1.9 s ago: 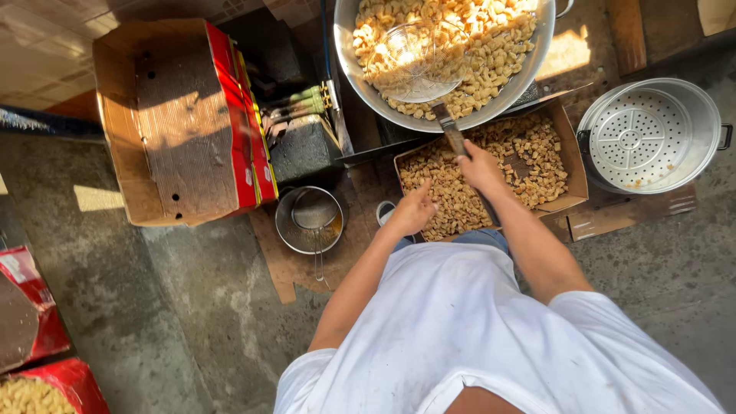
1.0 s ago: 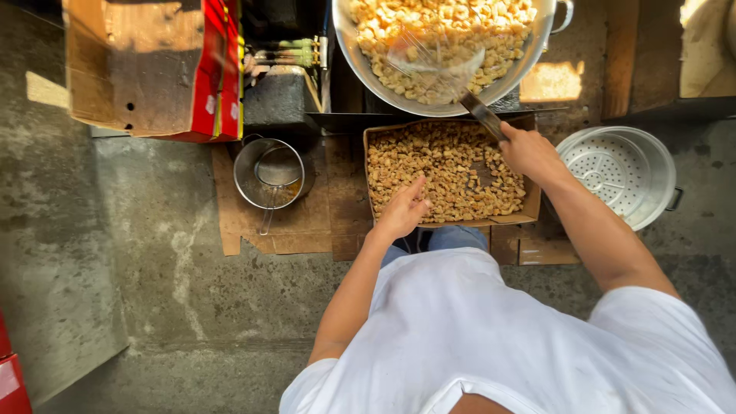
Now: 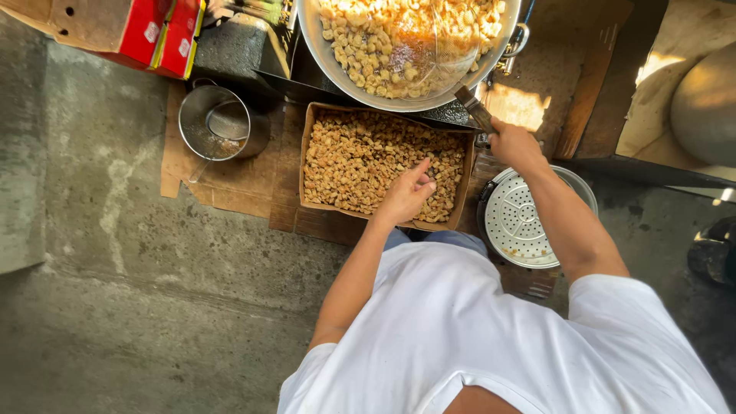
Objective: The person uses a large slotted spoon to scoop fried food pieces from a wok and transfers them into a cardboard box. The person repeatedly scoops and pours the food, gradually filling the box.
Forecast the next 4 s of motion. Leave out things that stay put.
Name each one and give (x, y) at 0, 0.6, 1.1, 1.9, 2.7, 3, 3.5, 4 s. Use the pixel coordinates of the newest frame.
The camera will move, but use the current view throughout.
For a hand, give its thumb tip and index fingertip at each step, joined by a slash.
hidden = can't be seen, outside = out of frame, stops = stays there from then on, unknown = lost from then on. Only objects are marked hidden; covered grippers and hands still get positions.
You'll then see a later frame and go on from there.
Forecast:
long-handled wire skimmer spoon: (458, 87) (493, 24) outside outside (433, 34) (445, 50) (462, 50) (476, 49)
left hand: (432, 186)/(426, 160) (475, 145)/(465, 122) (501, 117)/(481, 98) (511, 108)/(489, 88) (488, 119)/(468, 101) (479, 124)/(458, 107) (480, 127)/(461, 110) (484, 133)/(466, 115)
right hand: (493, 141)/(493, 124) (527, 65)/(525, 55) (524, 20)/(519, 14) (505, 13)/(498, 9) (480, 59)/(473, 53) (501, 76)/(495, 71) (508, 79)/(505, 71) (520, 78)/(515, 68)

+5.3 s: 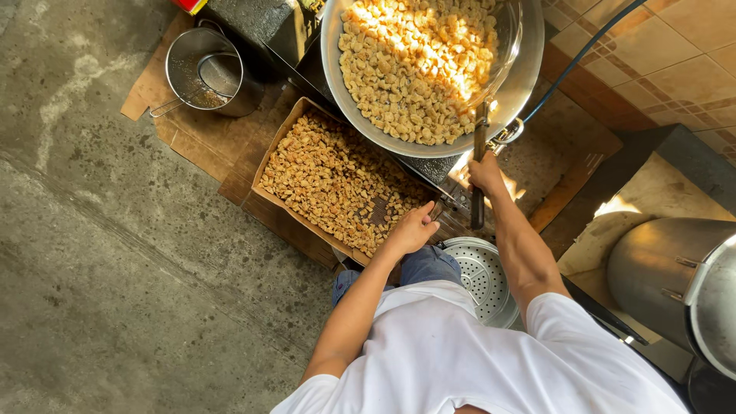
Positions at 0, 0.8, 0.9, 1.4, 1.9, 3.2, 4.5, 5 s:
long-handled wire skimmer spoon: (484, 101) (465, 109) (466, 108) (509, 59) (486, 68) (476, 82) (426, 97) (466, 121)
left hand: (438, 225)/(432, 201) (433, 220)/(427, 195) (431, 219)/(425, 195) (435, 202)/(428, 178) (431, 213)/(423, 189) (462, 223)/(451, 198) (390, 199)/(384, 167) (415, 223)/(420, 197)
right hand: (472, 161)/(477, 160) (476, 172)/(477, 179) (476, 165)/(478, 172) (533, 128)/(548, 128) (499, 112)/(510, 98) (471, 161)/(482, 162) (391, 152)/(392, 155) (423, 177)/(433, 186)

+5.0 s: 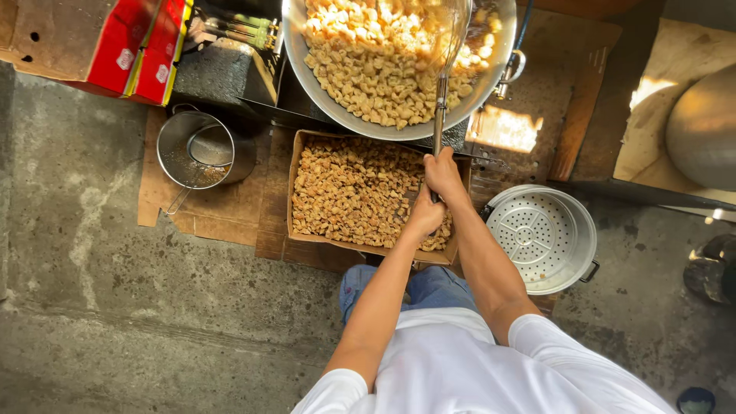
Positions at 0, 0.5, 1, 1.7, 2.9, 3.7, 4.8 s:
long-handled wire skimmer spoon: (443, 78) (464, 102) (399, 91) (423, 103) (414, 102) (425, 105) (404, 129)
left hand: (445, 204)/(436, 176) (436, 211)/(433, 188) (358, 201)/(364, 168) (387, 201)/(391, 167) (329, 191)/(347, 162) (352, 203)/(362, 175) (298, 191)/(323, 166)
right hand: (429, 155)/(443, 158) (435, 168)/(447, 171) (367, 156)/(377, 159) (389, 159)/(388, 166) (357, 154)/(366, 161) (370, 159)/(378, 167) (334, 157)/(340, 168)

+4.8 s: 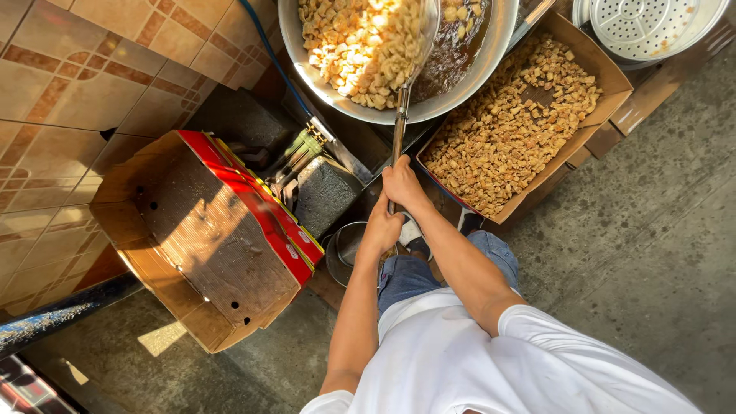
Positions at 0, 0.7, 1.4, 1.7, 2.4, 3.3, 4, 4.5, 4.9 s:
long-handled wire skimmer spoon: (405, 90) (392, 87) (367, 77) (363, 90) (383, 111) (415, 96) (390, 46) (361, 95) (362, 108)
left hand: (399, 215)/(392, 181) (408, 201)/(393, 178) (439, 200)/(425, 185) (456, 191)/(412, 175) (443, 192)/(412, 178) (464, 181)/(430, 163) (424, 180)/(402, 155) (386, 194)/(367, 172) (397, 185)/(377, 163)
right hand: (388, 166)/(401, 167) (390, 160)/(400, 160) (399, 169)/(408, 152) (409, 163)/(410, 163) (444, 139)/(435, 123) (487, 114)/(477, 96) (436, 93)/(433, 79) (386, 133)/(387, 117) (404, 137)/(400, 122)

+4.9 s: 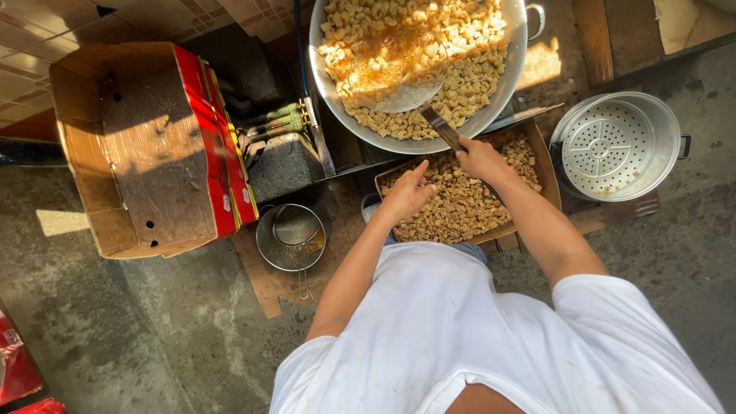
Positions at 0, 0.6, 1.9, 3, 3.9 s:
long-handled wire skimmer spoon: (423, 107) (441, 108) (448, 119) stops
left hand: (435, 189)/(426, 161) (491, 196)/(481, 169) (647, 177)/(652, 157) (625, 35)/(618, 16) (603, 30)/(591, 15)
right hand: (462, 152)/(464, 138) (505, 154)/(502, 138) (663, 172)/(655, 170) (617, 8)/(615, 6) (587, 26)/(586, 25)

